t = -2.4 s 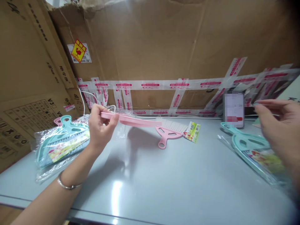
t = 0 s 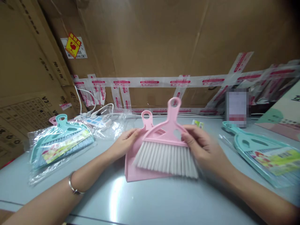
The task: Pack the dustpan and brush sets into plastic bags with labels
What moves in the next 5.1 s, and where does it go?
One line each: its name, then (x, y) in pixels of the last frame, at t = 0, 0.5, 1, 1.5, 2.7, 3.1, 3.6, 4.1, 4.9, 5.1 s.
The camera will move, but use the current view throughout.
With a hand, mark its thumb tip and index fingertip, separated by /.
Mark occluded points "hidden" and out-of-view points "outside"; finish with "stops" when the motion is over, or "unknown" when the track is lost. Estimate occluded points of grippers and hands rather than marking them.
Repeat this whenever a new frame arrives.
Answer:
pink dustpan: (145, 156) (157, 157) (162, 161) (158, 171) (156, 145) (155, 142) (153, 137) (161, 138) (164, 138) (163, 136)
pink brush with white bristles: (168, 142) (160, 151) (160, 151) (154, 161) (154, 141) (153, 138) (150, 133) (159, 135) (162, 133) (161, 132)
green-yellow paper label: (197, 126) (197, 126) (197, 126) (197, 126) (196, 130) (164, 135) (159, 135) (169, 135) stops
clear plastic bag: (114, 127) (114, 127) (114, 127) (114, 127) (114, 127) (114, 127) (114, 127) (114, 127) (145, 122) (148, 122)
left hand: (141, 129)/(147, 131) (152, 142)/(153, 134) (149, 140)/(154, 138) (154, 134)/(151, 146) (148, 137)/(148, 134) (149, 133)/(148, 131) (153, 140)/(144, 129) (141, 131)/(141, 129) (149, 145)/(153, 136) (154, 149)/(158, 136)
right hand: (182, 134)/(177, 131) (170, 141)/(167, 139) (167, 138)/(162, 133) (162, 146)/(154, 145) (195, 135)/(195, 137) (164, 149)/(161, 150) (167, 145)/(170, 134) (175, 135)/(173, 128) stops

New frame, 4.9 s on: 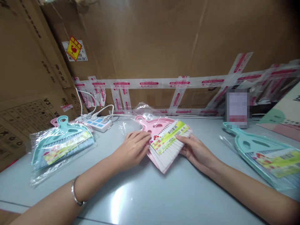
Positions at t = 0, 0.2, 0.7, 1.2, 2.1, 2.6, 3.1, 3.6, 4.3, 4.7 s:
pink dustpan: (163, 139) (162, 137) (167, 128) (165, 132) (163, 138) (161, 138) (162, 132) (159, 133) (159, 137) (154, 136)
pink brush with white bristles: (161, 134) (160, 133) (165, 126) (163, 129) (162, 135) (160, 135) (161, 130) (159, 130) (158, 133) (152, 132)
green-yellow paper label: (170, 137) (170, 137) (174, 130) (170, 136) (165, 143) (161, 139) (163, 131) (159, 134) (159, 135) (154, 138)
clear plastic bag: (143, 124) (146, 125) (158, 119) (160, 126) (162, 136) (161, 137) (161, 137) (160, 137) (161, 138) (159, 146)
left hand: (148, 147)/(153, 137) (153, 151)/(157, 138) (144, 136)/(140, 118) (156, 142)/(153, 131) (151, 142)/(148, 134) (153, 152)/(151, 134) (153, 157)/(144, 128) (143, 136)/(139, 142) (147, 144)/(141, 133) (137, 126)/(139, 130)
right hand: (175, 136)/(174, 130) (174, 137)/(173, 131) (180, 133)/(180, 125) (174, 136)/(175, 126) (175, 140)/(171, 138) (175, 143)/(170, 139) (177, 137)/(178, 134) (173, 149)/(175, 128) (177, 136)/(178, 126) (182, 127)/(173, 131)

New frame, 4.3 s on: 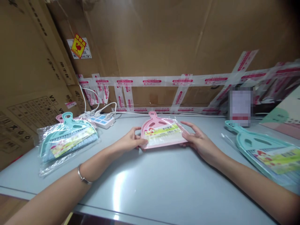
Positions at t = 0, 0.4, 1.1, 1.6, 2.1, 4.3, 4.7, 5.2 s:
pink dustpan: (162, 133) (157, 131) (160, 127) (169, 128) (154, 131) (126, 134) stops
pink brush with white bristles: (160, 129) (155, 128) (158, 125) (166, 125) (153, 132) (162, 134) stops
green-yellow paper label: (162, 131) (158, 133) (169, 139) (185, 140) (199, 133) stops
clear plastic bag: (163, 134) (162, 141) (163, 132) (108, 111) stops
teal dustpan: (266, 154) (266, 154) (266, 154) (266, 154) (266, 154) (195, 133) (155, 130) (160, 130)
teal brush with blue bristles: (263, 149) (263, 149) (263, 149) (263, 149) (263, 149) (193, 129) (153, 127) (158, 126)
green-yellow paper label: (277, 160) (277, 160) (277, 160) (277, 160) (277, 160) (202, 136) (158, 131) (165, 132)
clear plastic bag: (266, 158) (266, 158) (266, 158) (266, 158) (266, 158) (206, 151) (160, 139) (162, 135)
left hand: (150, 139)/(143, 130) (141, 121)/(142, 126) (142, 121)/(142, 125) (114, 107)/(100, 98) (144, 122)/(144, 114) (178, 122)/(146, 101) (145, 122)/(127, 103) (142, 113)/(130, 103)
right hand: (180, 132)/(180, 123) (185, 123)/(176, 128) (174, 134)/(174, 131) (180, 133)/(181, 128) (194, 118)/(203, 108) (211, 117)/(217, 124) (199, 114)/(204, 111) (174, 133)/(171, 136)

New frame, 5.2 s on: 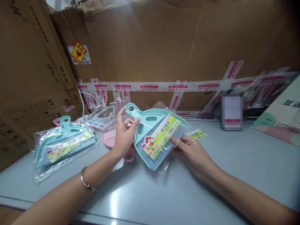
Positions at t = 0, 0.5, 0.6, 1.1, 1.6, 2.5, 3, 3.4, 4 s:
teal dustpan: (157, 134) (189, 119) (202, 106) (165, 120) (165, 127) (136, 129) (133, 129) stops
teal brush with blue bristles: (155, 130) (186, 116) (198, 108) (162, 118) (165, 127) (157, 123) (162, 129) stops
green-yellow paper label: (161, 136) (192, 123) (207, 116) (222, 131) (251, 157) (251, 157) (251, 157) (247, 177) (201, 132)
clear plastic bag: (158, 139) (114, 114) (112, 120) stops
left hand: (139, 118)/(128, 107) (96, 102)/(85, 100) (101, 104)/(90, 97) (149, 115)/(150, 107) (162, 124)/(160, 109) (125, 132)/(130, 136) (122, 140)/(131, 143) (119, 140)/(130, 140) (122, 138)/(129, 138)
right hand: (169, 137)/(167, 140) (198, 126)/(198, 123) (216, 120)/(215, 118) (176, 121)/(175, 123) (162, 129)/(163, 121) (164, 128)/(160, 130) (183, 128)/(170, 124) (247, 181)/(235, 159) (183, 139)/(182, 130)

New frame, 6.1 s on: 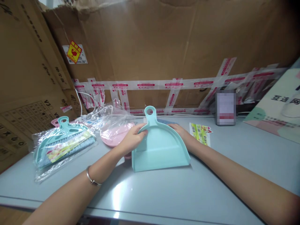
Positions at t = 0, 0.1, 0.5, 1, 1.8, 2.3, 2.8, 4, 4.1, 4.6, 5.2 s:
green-yellow paper label: (199, 133) (199, 133) (199, 133) (199, 133) (199, 133) (199, 133) (199, 133) (196, 135) (195, 133) (194, 108) (162, 142)
teal dustpan: (158, 146) (159, 146) (159, 145) (157, 146) (159, 148) (159, 149) (158, 154) (162, 154) (162, 154) (157, 140) (156, 133)
teal brush with blue bristles: (164, 122) (164, 123) (168, 118) (187, 114) (158, 143) (157, 143) (155, 148) (159, 148) (159, 147) (155, 136) (154, 129)
left hand: (148, 130)/(153, 126) (147, 130)/(152, 126) (148, 130)/(153, 125) (147, 129)/(152, 125) (156, 131)/(158, 129) (153, 129)/(156, 131) (154, 129)/(153, 135) (155, 140)/(155, 135) (155, 139)/(155, 135) (147, 127)/(146, 125) (146, 123)/(142, 120)
right hand: (168, 135)/(160, 130) (168, 136)/(161, 131) (179, 122)/(174, 120) (193, 113)/(187, 114) (168, 131)/(171, 133) (165, 131)/(163, 129) (162, 136)/(156, 130) (195, 124)/(203, 128) (196, 123)/(203, 128) (204, 106)/(206, 111) (168, 130)/(178, 127)

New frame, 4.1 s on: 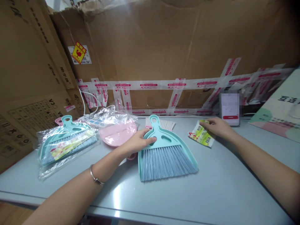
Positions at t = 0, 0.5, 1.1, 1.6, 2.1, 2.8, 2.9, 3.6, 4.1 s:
green-yellow paper label: (199, 133) (198, 107) (165, 141) (167, 138) (174, 137) (166, 145) (165, 145) (169, 138) (171, 138)
teal dustpan: (165, 153) (160, 140) (159, 132) (163, 131) (169, 132) (163, 142) (162, 141) (163, 133) (164, 132)
teal brush with blue bristles: (162, 147) (157, 136) (157, 128) (161, 127) (166, 130) (160, 138) (159, 138) (160, 131) (160, 129)
clear plastic bag: (116, 121) (116, 121) (116, 121) (116, 121) (118, 124) (141, 123) (142, 124) (155, 127) (158, 126)
left hand: (158, 138)/(157, 135) (150, 126)/(149, 124) (149, 122)/(145, 119) (148, 119)/(149, 119) (120, 128)/(118, 131) (150, 129)/(149, 132) (152, 130)/(150, 133) (164, 142)/(161, 145) (169, 150)/(166, 153)
right hand: (199, 123)/(207, 128) (208, 104)/(210, 110) (171, 130)/(182, 126) (174, 127)/(172, 125) (178, 125)/(177, 123) (170, 131)/(169, 131) (170, 132)/(168, 131) (171, 132)/(170, 129) (173, 130)/(173, 127)

